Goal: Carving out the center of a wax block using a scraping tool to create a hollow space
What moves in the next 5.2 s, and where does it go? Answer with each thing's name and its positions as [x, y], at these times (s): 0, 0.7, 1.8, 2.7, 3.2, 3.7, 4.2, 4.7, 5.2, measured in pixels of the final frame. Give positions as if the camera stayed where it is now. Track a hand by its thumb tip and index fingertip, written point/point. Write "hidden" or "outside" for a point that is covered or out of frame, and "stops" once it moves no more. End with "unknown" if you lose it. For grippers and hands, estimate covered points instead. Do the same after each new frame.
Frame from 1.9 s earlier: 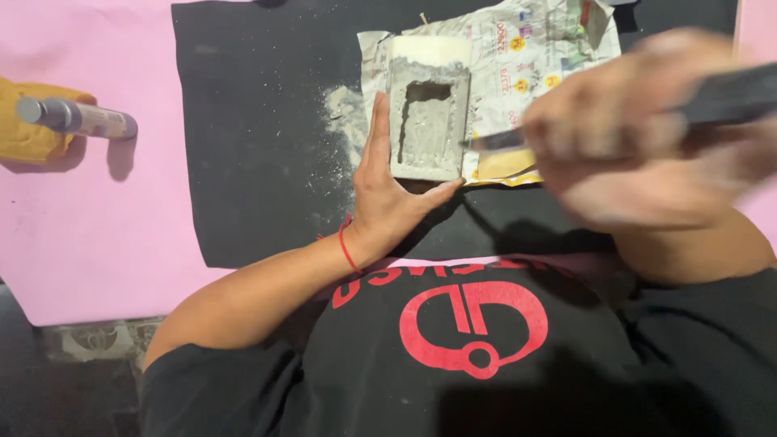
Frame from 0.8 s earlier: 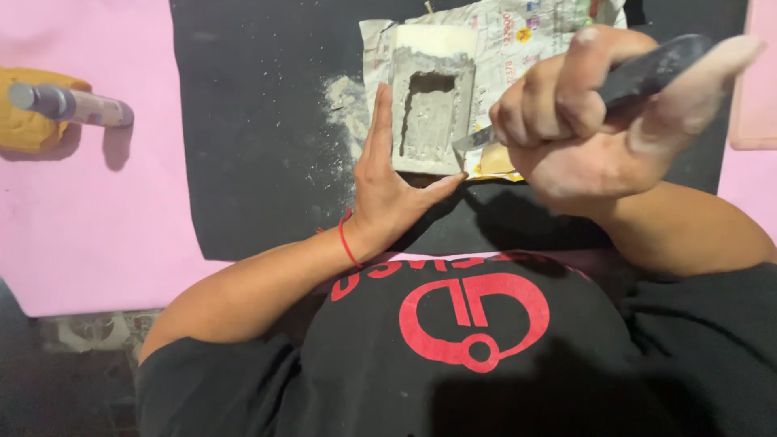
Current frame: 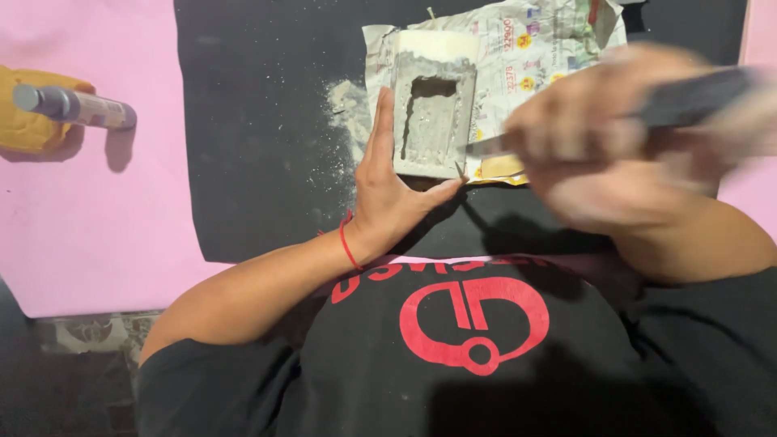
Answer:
black-handled serrated knife: [505, 143] [495, 148] [514, 145] [532, 135] [529, 134] [534, 138] [535, 133] [517, 141] [540, 131]
right hand: [752, 107]/[609, 149] [744, 116]/[609, 145] [755, 137]/[642, 146] [712, 142]/[628, 152] [718, 140]/[621, 150] [688, 137]/[644, 142] [732, 136]/[645, 126] [757, 146]/[627, 156] [776, 163]/[693, 98]

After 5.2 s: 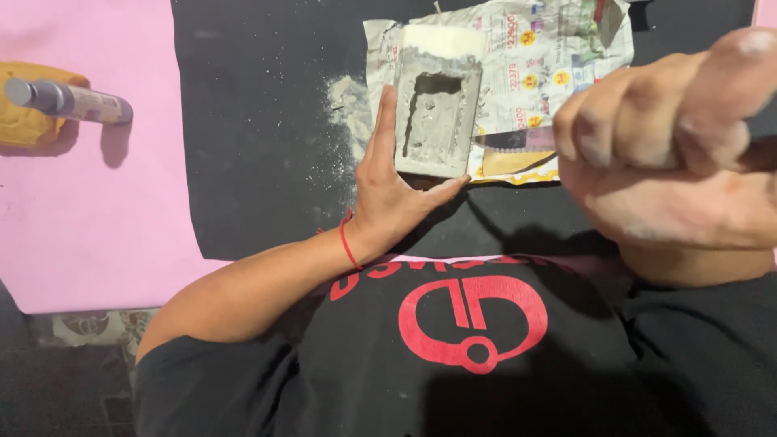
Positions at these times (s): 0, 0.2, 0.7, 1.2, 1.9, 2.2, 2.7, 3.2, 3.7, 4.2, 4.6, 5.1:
black-handled serrated knife: [550, 138] [510, 141] [497, 147] [519, 154] [540, 150] [503, 159] [503, 161] [498, 164] [500, 167] [504, 169] [545, 165] [564, 164]
right hand: outside/[709, 109] [741, 116]/[641, 135] [689, 148]/[636, 146] outside/[654, 147] [773, 135]/[645, 152] [753, 186]/[659, 124] [737, 182]/[640, 158] [714, 200]/[686, 155] [690, 180]/[641, 149] [650, 186]/[631, 160] outside/[634, 170] outside/[657, 176]

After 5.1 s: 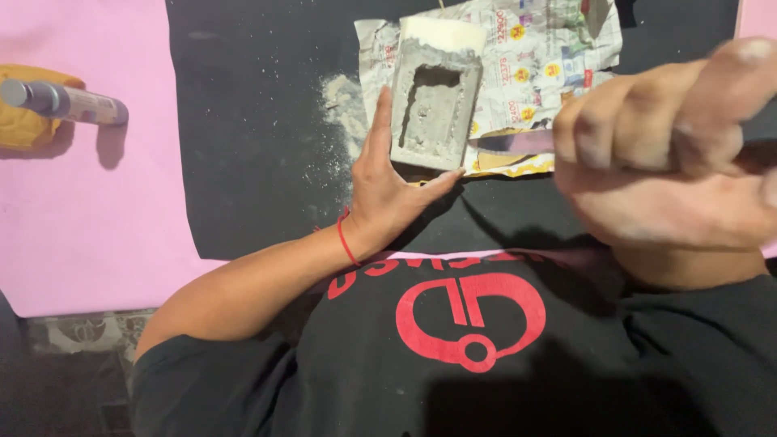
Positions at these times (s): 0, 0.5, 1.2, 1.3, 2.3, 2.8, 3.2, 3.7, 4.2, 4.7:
gray and white hollowed wax block: [436, 95] [435, 95] [436, 97] [439, 94] [441, 92] [439, 96] [440, 97] [451, 105] [445, 105] [445, 97]
black-handled serrated knife: [549, 141] [539, 141] [543, 142] [489, 152] [493, 149] [487, 151] [671, 159] [594, 129] [554, 157] [570, 152]
left hand: [454, 172]/[382, 92] [456, 171]/[383, 93] [453, 171]/[384, 91] [452, 170]/[384, 92] [454, 170]/[386, 92] [454, 170]/[387, 94] [451, 176]/[379, 91] [453, 196]/[419, 130] [451, 180]/[408, 109] [455, 176]/[419, 108]
right hand: [768, 143]/[642, 151] outside/[653, 145] [759, 137]/[644, 132] [740, 145]/[636, 133] [736, 118]/[595, 154] [731, 110]/[588, 148] [741, 163]/[765, 184] outside/[683, 84] [742, 169]/[683, 157] [726, 170]/[712, 164]

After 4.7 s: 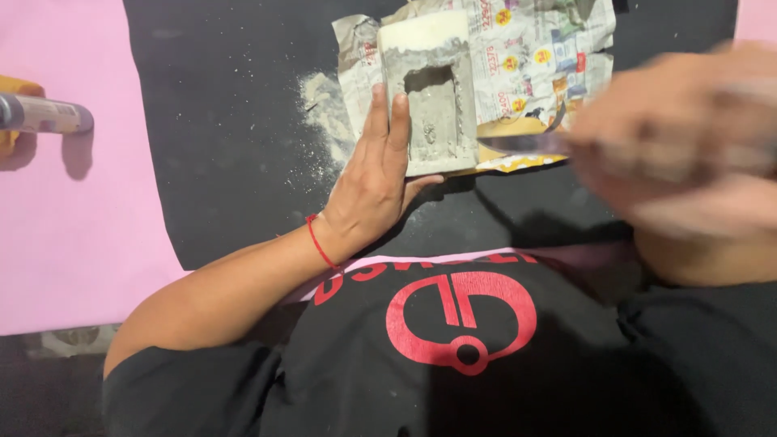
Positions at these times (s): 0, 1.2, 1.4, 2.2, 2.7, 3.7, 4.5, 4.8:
black-handled serrated knife: [565, 143] [529, 155] [521, 148] [509, 135] [526, 149] [515, 156] [527, 158] [510, 155]
right hand: [754, 154]/[727, 151] outside/[663, 151] outside/[649, 152] [765, 68]/[622, 138] outside/[648, 151] outside/[690, 161] outside/[648, 170] [756, 131]/[626, 164]

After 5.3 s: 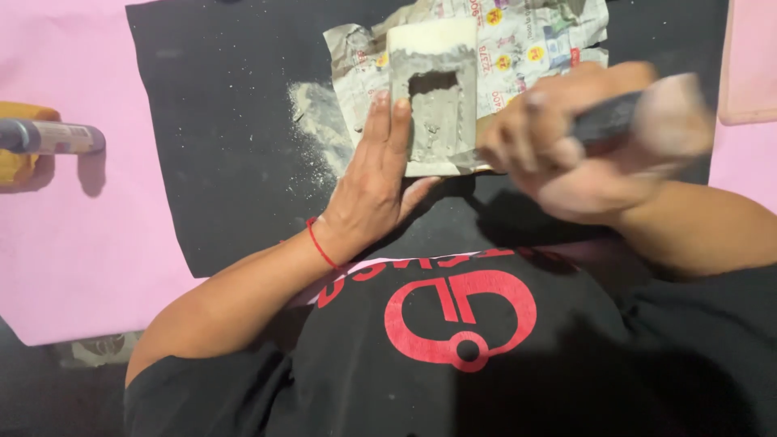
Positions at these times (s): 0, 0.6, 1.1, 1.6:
black-handled serrated knife: [480, 157] [531, 143] [495, 153] [627, 131]
right hand: [669, 168]/[592, 167] [738, 145]/[671, 154] [726, 101]/[616, 146] outside/[760, 45]

